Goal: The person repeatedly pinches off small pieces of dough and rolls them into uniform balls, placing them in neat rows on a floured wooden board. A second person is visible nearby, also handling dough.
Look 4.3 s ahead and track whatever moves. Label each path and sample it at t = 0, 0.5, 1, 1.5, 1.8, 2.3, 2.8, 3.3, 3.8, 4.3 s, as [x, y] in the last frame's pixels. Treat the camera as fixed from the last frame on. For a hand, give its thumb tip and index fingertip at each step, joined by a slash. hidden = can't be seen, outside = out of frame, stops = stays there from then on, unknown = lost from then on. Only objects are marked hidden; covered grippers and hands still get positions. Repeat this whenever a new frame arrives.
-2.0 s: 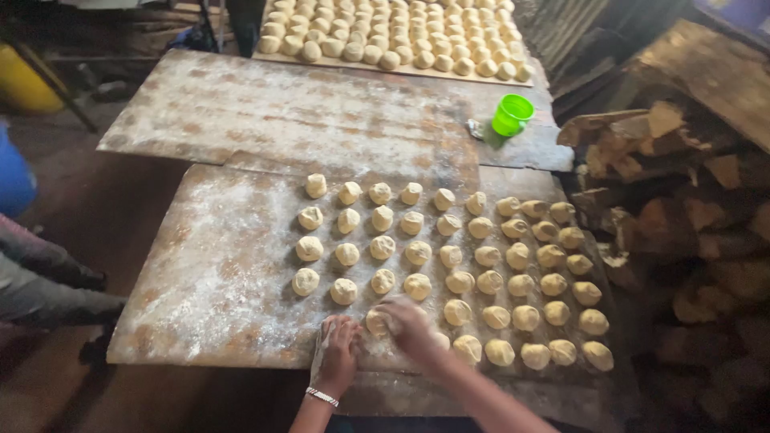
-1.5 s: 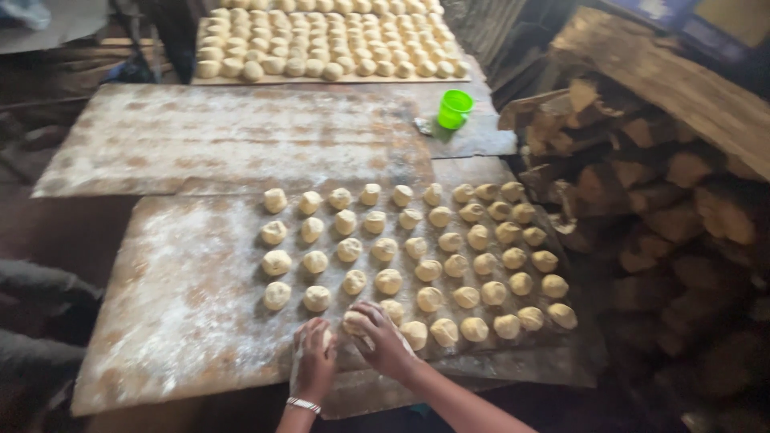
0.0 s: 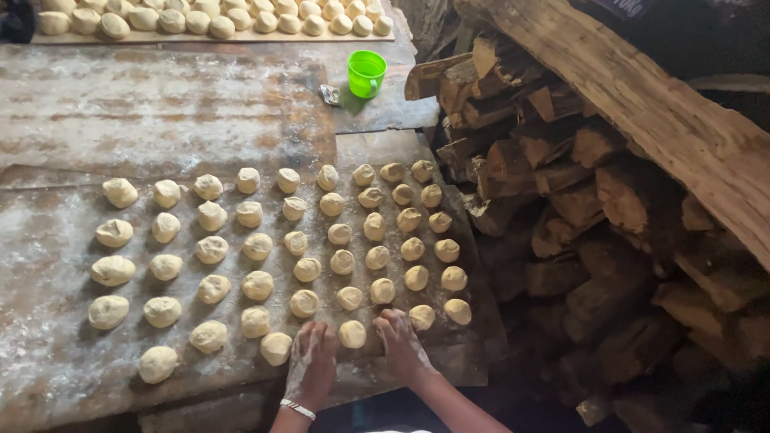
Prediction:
left hand: [330, 349]/[332, 325] [364, 350]/[367, 325] [398, 344]/[405, 322] [396, 344]/[402, 323] [403, 351]/[413, 323] [392, 346]/[394, 315] [364, 345]/[368, 321] [326, 336]/[326, 316] [137, 382]/[131, 367] [148, 268]/[148, 257]
right hand: [379, 337]/[374, 320] [413, 326]/[416, 306] [440, 324]/[433, 308] [445, 308]/[441, 299] [444, 285]/[446, 270] [457, 280]/[459, 275] [427, 308]/[424, 300] [374, 340]/[374, 333] [285, 350]/[277, 341] [217, 372]/[213, 362]

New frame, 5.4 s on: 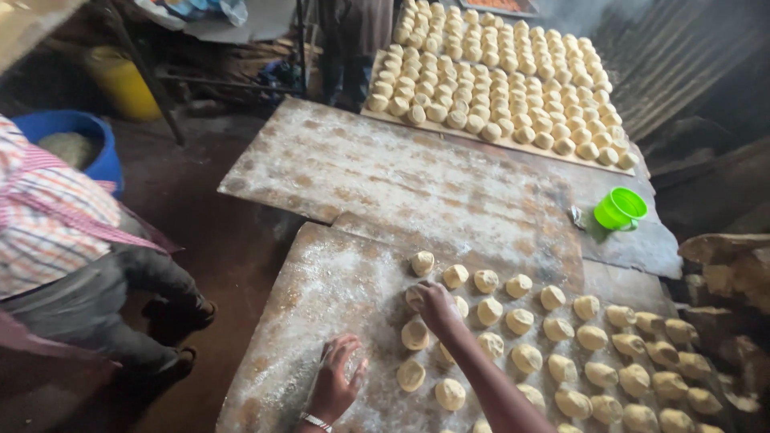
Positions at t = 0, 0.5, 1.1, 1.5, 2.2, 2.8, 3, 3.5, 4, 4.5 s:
dough ball: [410, 374] [410, 374] [410, 374] [410, 374] [406, 357] stops
right hand: [411, 302]/[409, 291] [408, 298]/[405, 283] [407, 328]/[406, 310] [406, 329]/[418, 297] [395, 371]/[404, 335] [453, 412]/[455, 400] outside/[435, 421] outside/[436, 419] [453, 359]/[466, 346] [447, 342]/[446, 324]

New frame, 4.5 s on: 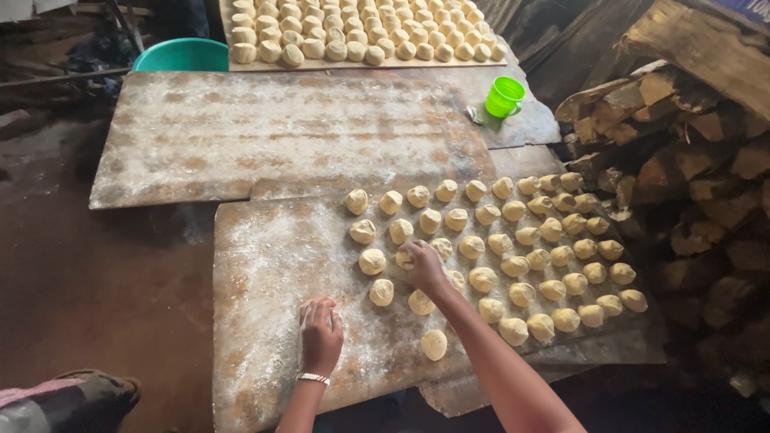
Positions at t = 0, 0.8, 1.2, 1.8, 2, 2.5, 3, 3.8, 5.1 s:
dough ball: [433, 344] [433, 344] [433, 344] [421, 319] stops
dough ball: [421, 302] [415, 286] stops
left hand: [333, 312]/[333, 304] [333, 311]/[333, 303] [332, 311]/[332, 303] [332, 314]/[333, 306] [332, 312]/[333, 304] [333, 312]/[333, 303] [342, 316]/[341, 307] [360, 371]/[357, 364] [327, 389]/[322, 386]
right hand: [408, 264]/[401, 249] [413, 299]/[407, 271] [420, 333]/[430, 317] [413, 329]/[414, 307] [430, 320]/[436, 306] [463, 356]/[461, 343] [480, 353]/[473, 323] [489, 340]/[489, 335] [390, 331]/[395, 328]

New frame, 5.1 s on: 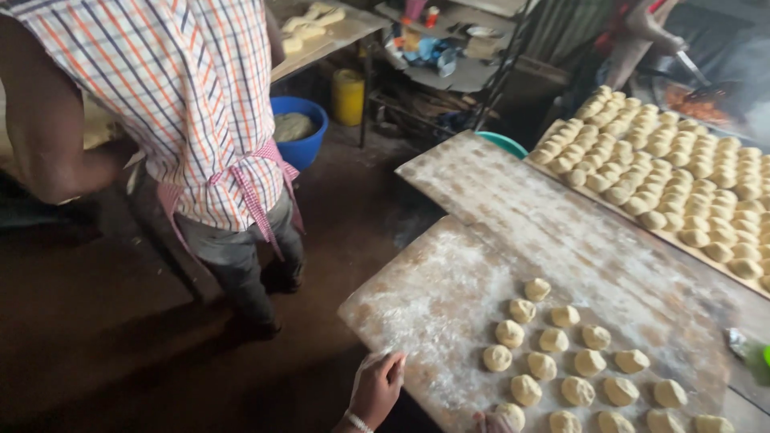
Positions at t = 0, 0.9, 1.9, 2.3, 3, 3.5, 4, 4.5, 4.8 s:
dough piece: hidden hidden [466, 353] outside outside outside stops
dough piece: hidden hidden [451, 311] [451, 304] [452, 310] [461, 360] [482, 393] [488, 391] [482, 393]
dough piece: hidden hidden [493, 304] [493, 304] [493, 304] [493, 304] [493, 304] [492, 312] [452, 350]
left hand: [402, 362]/[401, 356] [406, 364]/[409, 360] [440, 323]/[455, 291] [448, 335]/[464, 325] [438, 326]/[453, 317] [451, 357]/[467, 344] [469, 319]/[479, 303] [486, 320]/[492, 302] [443, 342]/[459, 334]
right hand: [469, 401]/[475, 404] outside [445, 380]/[459, 364] outside outside [446, 372]/[466, 367] [472, 394]/[489, 392] [466, 380]/[483, 370] [449, 350]/[457, 346]

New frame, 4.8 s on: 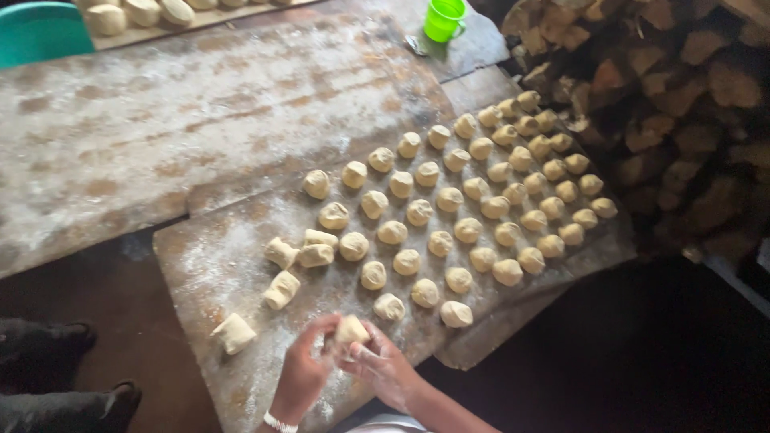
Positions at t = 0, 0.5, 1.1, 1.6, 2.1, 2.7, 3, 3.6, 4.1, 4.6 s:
dough piece: [350, 332] [426, 337] [419, 342] stops
dough piece: [315, 255] [315, 255] [315, 255] [343, 266] [312, 232] [300, 202] [290, 204] stops
dough piece: [321, 239] [321, 239] [321, 239] [327, 276] [279, 312] [299, 352] [299, 362] [311, 227] [305, 239] [298, 247]
dough piece: [282, 253] [282, 253] [282, 253] [282, 253] [282, 253] [282, 253] [282, 253] [300, 296] [281, 351] [264, 348]
left hand: [344, 346]/[339, 320] [348, 342]/[350, 334] [330, 307]/[324, 285] [338, 290]/[334, 262] [281, 315]/[280, 300] [319, 334]/[312, 332] [316, 341]/[311, 338] [312, 304]/[297, 285] [301, 328]/[284, 318] [287, 324]/[275, 319]
right hand: [355, 346]/[347, 323] [422, 350]/[428, 332] [411, 354]/[410, 337] [363, 306]/[351, 276] [325, 238]/[309, 226] [306, 194]/[302, 194] [299, 230]/[284, 220] [324, 221]/[314, 207] [314, 236]/[303, 232] [299, 254]/[294, 247]

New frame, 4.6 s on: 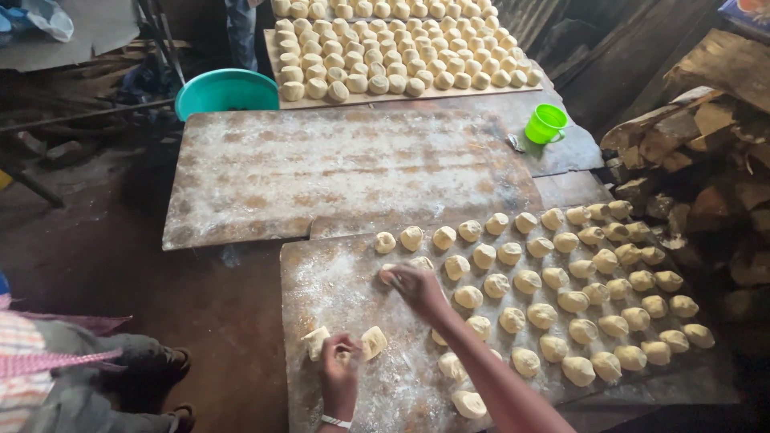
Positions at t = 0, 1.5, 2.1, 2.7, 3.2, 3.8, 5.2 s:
dough piece: [343, 354] [404, 311] [406, 300] [403, 307] stops
dough piece: [373, 343] [380, 340] [378, 338] [376, 334] [418, 326] [407, 345] [410, 336]
dough piece: [316, 343] [316, 343] [316, 343] [316, 343] [322, 335] [347, 368] [415, 374]
left hand: [361, 341]/[351, 335] [384, 351]/[385, 327] [380, 350]/[383, 327] [383, 344]/[373, 319] [332, 341]/[321, 325] [358, 375]/[353, 358] [409, 374]/[413, 364]
right hand: [387, 282]/[383, 276] [410, 320]/[399, 290] [401, 305]/[395, 290] [409, 307]/[404, 300] [416, 341]/[419, 321] [409, 349]/[403, 332] [417, 370]/[416, 360]

